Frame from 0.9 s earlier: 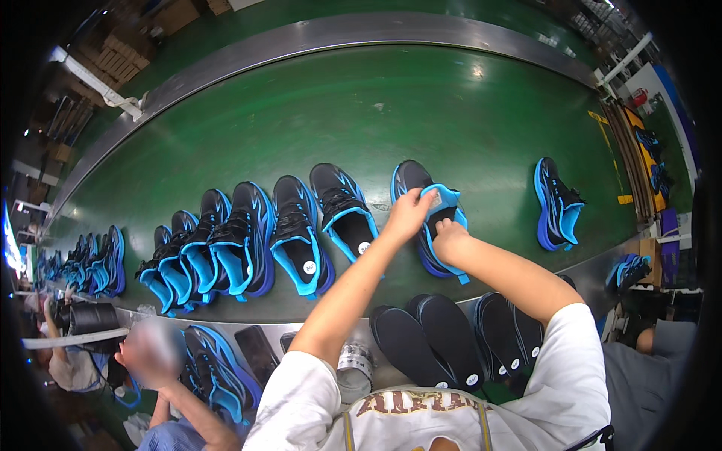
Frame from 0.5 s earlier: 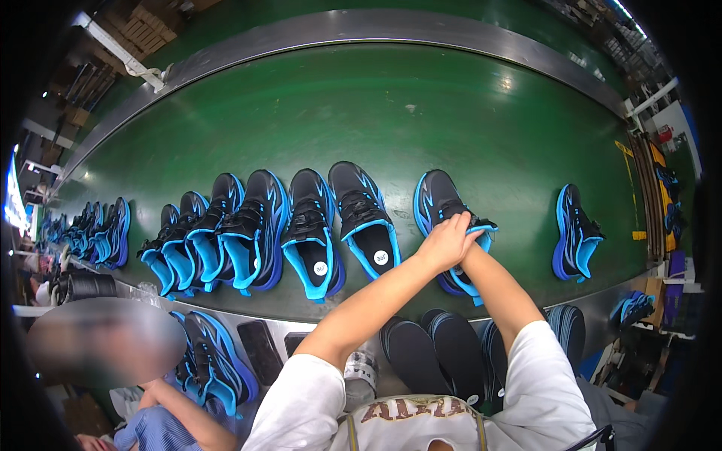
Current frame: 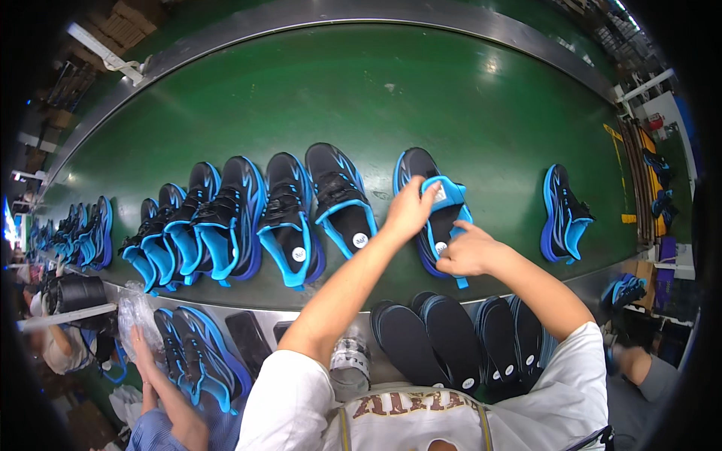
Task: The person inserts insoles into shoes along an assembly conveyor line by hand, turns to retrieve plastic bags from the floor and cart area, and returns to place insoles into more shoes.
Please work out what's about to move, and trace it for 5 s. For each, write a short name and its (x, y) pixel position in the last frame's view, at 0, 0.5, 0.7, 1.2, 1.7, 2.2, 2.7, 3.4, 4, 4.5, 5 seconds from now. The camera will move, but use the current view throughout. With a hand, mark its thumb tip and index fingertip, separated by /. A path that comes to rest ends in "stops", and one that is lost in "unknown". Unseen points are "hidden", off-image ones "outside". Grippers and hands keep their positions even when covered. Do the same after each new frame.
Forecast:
black and blue sneaker: (562, 214) (562, 214) (562, 214) (562, 214) (549, 214) (490, 222) (493, 223) (488, 216) (482, 219) (484, 218) (478, 214)
black insole with blue underside: (442, 229) (449, 242) stops
black insole with blue underside: (452, 341) (452, 341) (452, 341) (452, 341) (452, 341) (472, 328) (552, 309) (493, 228) (483, 219) (486, 222) (489, 225)
left hand: (439, 189)/(425, 181) (442, 226)/(442, 211) (431, 223)/(429, 210) (422, 191)/(414, 192) (375, 276)/(382, 271) (488, 234)/(470, 222) (503, 192)/(482, 189) (500, 188)/(475, 191) (490, 195)/(470, 199) (497, 195)/(477, 199) (511, 217)/(502, 202)
right hand: (438, 258)/(448, 256) (457, 291)/(464, 293) (451, 290)/(457, 289) (453, 260)/(454, 242) (538, 242)/(542, 238) (466, 357)/(485, 333) (553, 314)/(549, 314) (493, 255)/(501, 245) (479, 235)/(479, 233) (491, 255)/(484, 247) (463, 220)/(460, 217)

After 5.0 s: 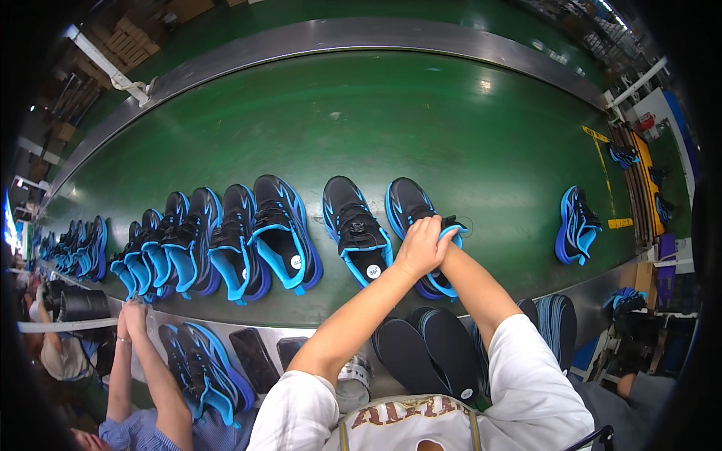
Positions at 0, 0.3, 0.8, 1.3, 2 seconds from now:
black insole with blue underside: (433, 244) (434, 246) (435, 250) (431, 265) (429, 235)
left hand: (452, 233)/(440, 218) (450, 231)/(439, 216) (430, 216)/(435, 198) (411, 250)/(410, 243) (409, 223)/(414, 217)
right hand: (413, 240)/(411, 237) (414, 240)/(413, 238) (430, 292)/(441, 284) (437, 319)/(440, 312) (401, 278)/(409, 235)

